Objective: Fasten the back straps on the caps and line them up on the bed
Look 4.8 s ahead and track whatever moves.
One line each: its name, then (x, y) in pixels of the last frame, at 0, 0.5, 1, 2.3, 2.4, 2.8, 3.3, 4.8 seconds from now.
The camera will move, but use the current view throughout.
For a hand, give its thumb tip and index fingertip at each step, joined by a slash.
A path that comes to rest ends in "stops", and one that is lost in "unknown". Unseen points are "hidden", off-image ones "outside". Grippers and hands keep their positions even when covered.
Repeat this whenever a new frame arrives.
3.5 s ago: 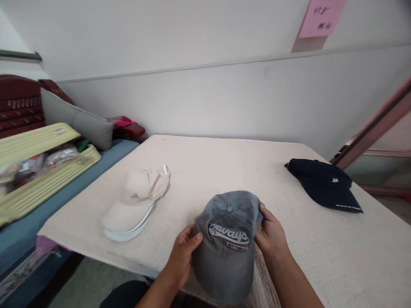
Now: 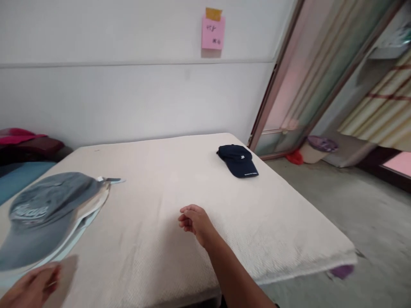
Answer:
navy blue cap: (238, 160) (238, 160) (238, 160) (150, 254) (147, 259) (151, 257) (158, 259) (156, 271)
right hand: (185, 213)/(183, 211) (254, 198)/(255, 198) (259, 198)/(260, 197) (161, 228)/(156, 221) (155, 235)/(150, 226) (159, 211)/(158, 216) (167, 214)/(165, 216) (147, 219)/(135, 222)

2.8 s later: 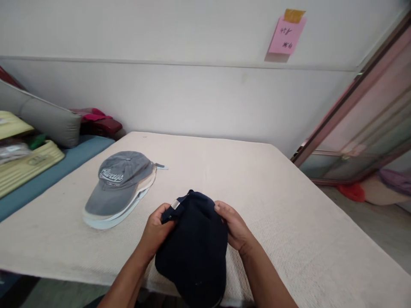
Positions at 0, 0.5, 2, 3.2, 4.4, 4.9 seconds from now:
navy blue cap: (193, 246) (198, 250) (202, 260) (191, 248) (142, 144) hidden
left hand: (178, 220)/(177, 213) (179, 215)/(180, 207) (198, 223)/(201, 221) (173, 196)/(182, 202) (111, 143)/(115, 141) unknown
right hand: (216, 206)/(214, 211) (215, 211)/(213, 212) (211, 211)/(200, 210) (211, 218)/(204, 213) (208, 204)/(206, 207) (200, 208)/(199, 213)

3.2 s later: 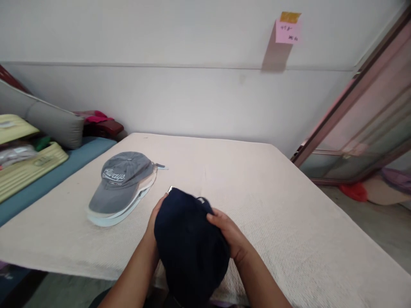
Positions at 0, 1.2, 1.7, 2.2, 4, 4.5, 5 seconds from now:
navy blue cap: (190, 244) (142, 144) hidden hidden (111, 184) stops
left hand: (173, 194)/(182, 200) (114, 144)/(118, 142) unknown
right hand: (209, 215)/(202, 210) (208, 202)/(205, 205) (200, 206)/(198, 210) (199, 207)/(197, 212) (227, 262)/(227, 268) (192, 264)/(191, 272) (216, 267)/(212, 272)

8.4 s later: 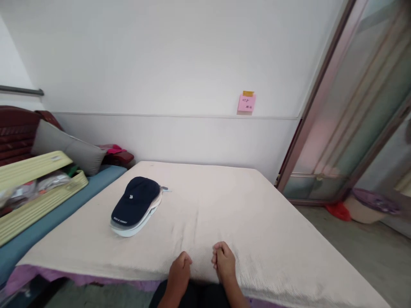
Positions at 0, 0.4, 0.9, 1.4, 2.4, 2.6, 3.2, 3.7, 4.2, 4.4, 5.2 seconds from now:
navy blue cap: (136, 199) (136, 199) (136, 199) (136, 199) (136, 199) (136, 199) (136, 199) (137, 199) (138, 194) (140, 190) (198, 193)
left hand: (188, 260)/(191, 264) (187, 260)/(190, 264) (186, 255)/(185, 267) (176, 260)/(179, 260) (105, 233)/(106, 234) (110, 227)/(112, 229) (118, 219)/(119, 222) (121, 215)/(123, 215) (123, 212)/(118, 215) (131, 209)/(125, 212) (201, 222)/(195, 224)
right hand: (216, 247)/(215, 248) (216, 244)/(214, 251) (216, 244)/(214, 251) (216, 244)/(214, 250) (215, 246)/(214, 250) (215, 246)/(214, 250) (214, 246)/(214, 249) (214, 246)/(213, 249) (213, 242)/(212, 248) (211, 238)/(211, 245) (209, 233)/(210, 236)

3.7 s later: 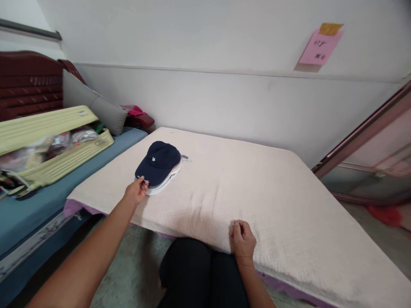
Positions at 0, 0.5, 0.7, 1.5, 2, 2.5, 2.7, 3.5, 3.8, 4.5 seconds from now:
navy blue cap: (158, 163) (159, 158) (162, 153) (232, 167) (234, 181) (228, 185) (231, 191) (226, 202) (227, 207) (231, 213)
left hand: (143, 175)/(145, 176) (144, 173)/(140, 176) (152, 172)/(147, 174) (226, 198)/(219, 198) (222, 199)/(218, 200) (218, 207)/(213, 206) (224, 216)/(222, 211) (203, 197)/(203, 188) (202, 213)/(203, 204) (208, 205)/(212, 193)
right hand: (235, 222)/(233, 224) (234, 218)/(232, 223) (233, 214)/(231, 219) (231, 208)/(231, 212) (222, 207)/(220, 206) (238, 192)/(232, 192) (245, 190)/(239, 188) (247, 209)/(236, 202) (244, 207)/(237, 199) (252, 204)/(243, 199)

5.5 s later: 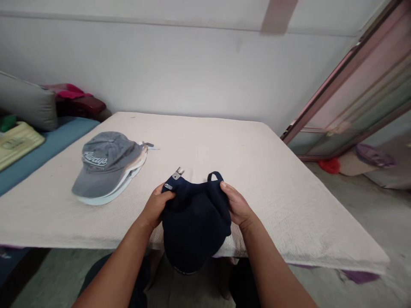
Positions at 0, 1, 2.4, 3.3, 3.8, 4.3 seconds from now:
navy blue cap: (195, 222) (204, 227) (207, 233) (205, 237) (194, 241) (190, 240)
left hand: (177, 194)/(178, 187) (198, 188)/(200, 189) (200, 188)/(200, 186) (195, 190)/(196, 193) (185, 196)/(185, 192) (186, 198)/(186, 192)
right hand: (221, 183)/(215, 188) (220, 183)/(218, 181) (231, 182)/(227, 181) (224, 187)/(222, 193) (205, 197)/(205, 205) (205, 198)/(203, 203)

